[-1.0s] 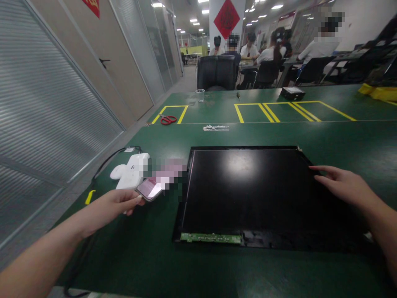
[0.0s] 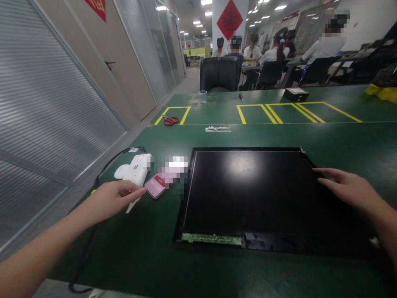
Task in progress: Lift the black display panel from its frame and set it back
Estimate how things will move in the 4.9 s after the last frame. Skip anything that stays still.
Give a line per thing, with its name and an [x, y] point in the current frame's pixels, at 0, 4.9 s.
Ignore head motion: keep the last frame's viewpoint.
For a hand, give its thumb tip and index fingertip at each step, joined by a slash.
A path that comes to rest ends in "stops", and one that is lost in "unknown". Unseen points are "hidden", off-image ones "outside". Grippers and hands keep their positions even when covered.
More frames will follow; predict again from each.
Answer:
smartphone with pink screen: [166, 177] [167, 168]
left hand: [147, 189]/[142, 197] [74, 190]/[78, 190]

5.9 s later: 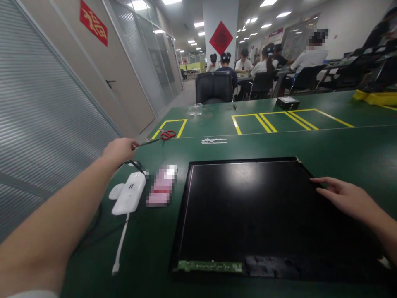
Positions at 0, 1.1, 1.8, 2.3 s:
black display panel: [261, 209] [261, 209] [255, 209] [251, 209]
black cable with yellow tag: [118, 166] [86, 209] stops
left hand: [136, 154]/[139, 149] [180, 207]/[179, 215] [190, 203]/[182, 191] [187, 206]/[191, 196]
right hand: [316, 188]/[311, 183] [320, 187]/[319, 187] [317, 188]/[318, 186] [317, 188]/[312, 179]

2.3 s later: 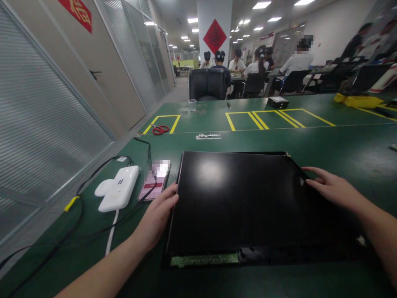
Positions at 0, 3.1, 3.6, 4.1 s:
black display panel: [245, 200] hidden hidden [351, 161]
left hand: [183, 197]/[186, 188] [135, 197]/[137, 193] [188, 217]/[195, 195] [196, 238]/[208, 212]

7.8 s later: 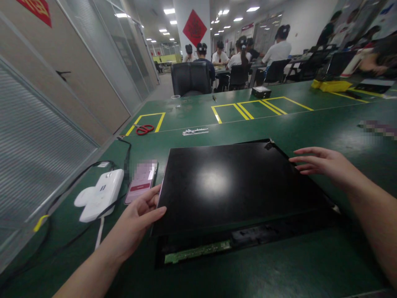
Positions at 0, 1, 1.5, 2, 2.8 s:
left hand: [172, 206]/[172, 184] [173, 208]/[168, 181] [169, 203]/[168, 185] [169, 204]/[167, 189] [172, 206]/[169, 196]
right hand: [296, 159]/[295, 154] [290, 163]/[288, 162] [290, 163]/[288, 163] unknown

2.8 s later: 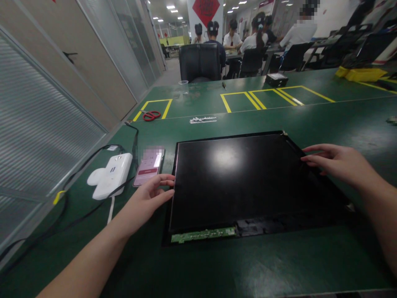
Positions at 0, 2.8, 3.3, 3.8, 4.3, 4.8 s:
left hand: [179, 191]/[176, 181] [180, 224]/[192, 235] [183, 221]/[189, 225] [186, 222]/[189, 221] [185, 226]/[197, 205] [183, 225]/[196, 207]

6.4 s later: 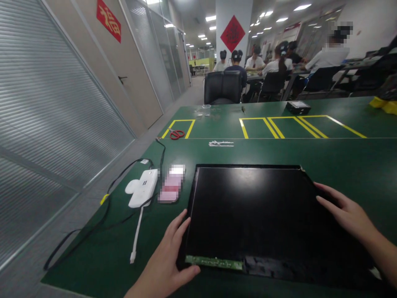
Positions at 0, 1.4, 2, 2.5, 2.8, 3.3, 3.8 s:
black display panel: [261, 212] [258, 210] [258, 211] [255, 210] [254, 208] [254, 211] [254, 203]
left hand: [193, 265]/[189, 220] [199, 203]/[198, 189] [193, 204]/[196, 188] [195, 199]/[192, 188] [200, 199]/[199, 190] [203, 210]/[200, 189] [199, 208]/[193, 184]
right hand: [316, 197]/[314, 186] [317, 197]/[310, 186] [316, 197]/[309, 188] [316, 196]/[308, 188] [316, 196]/[308, 188] [315, 196]/[308, 186] [323, 189]/[321, 187]

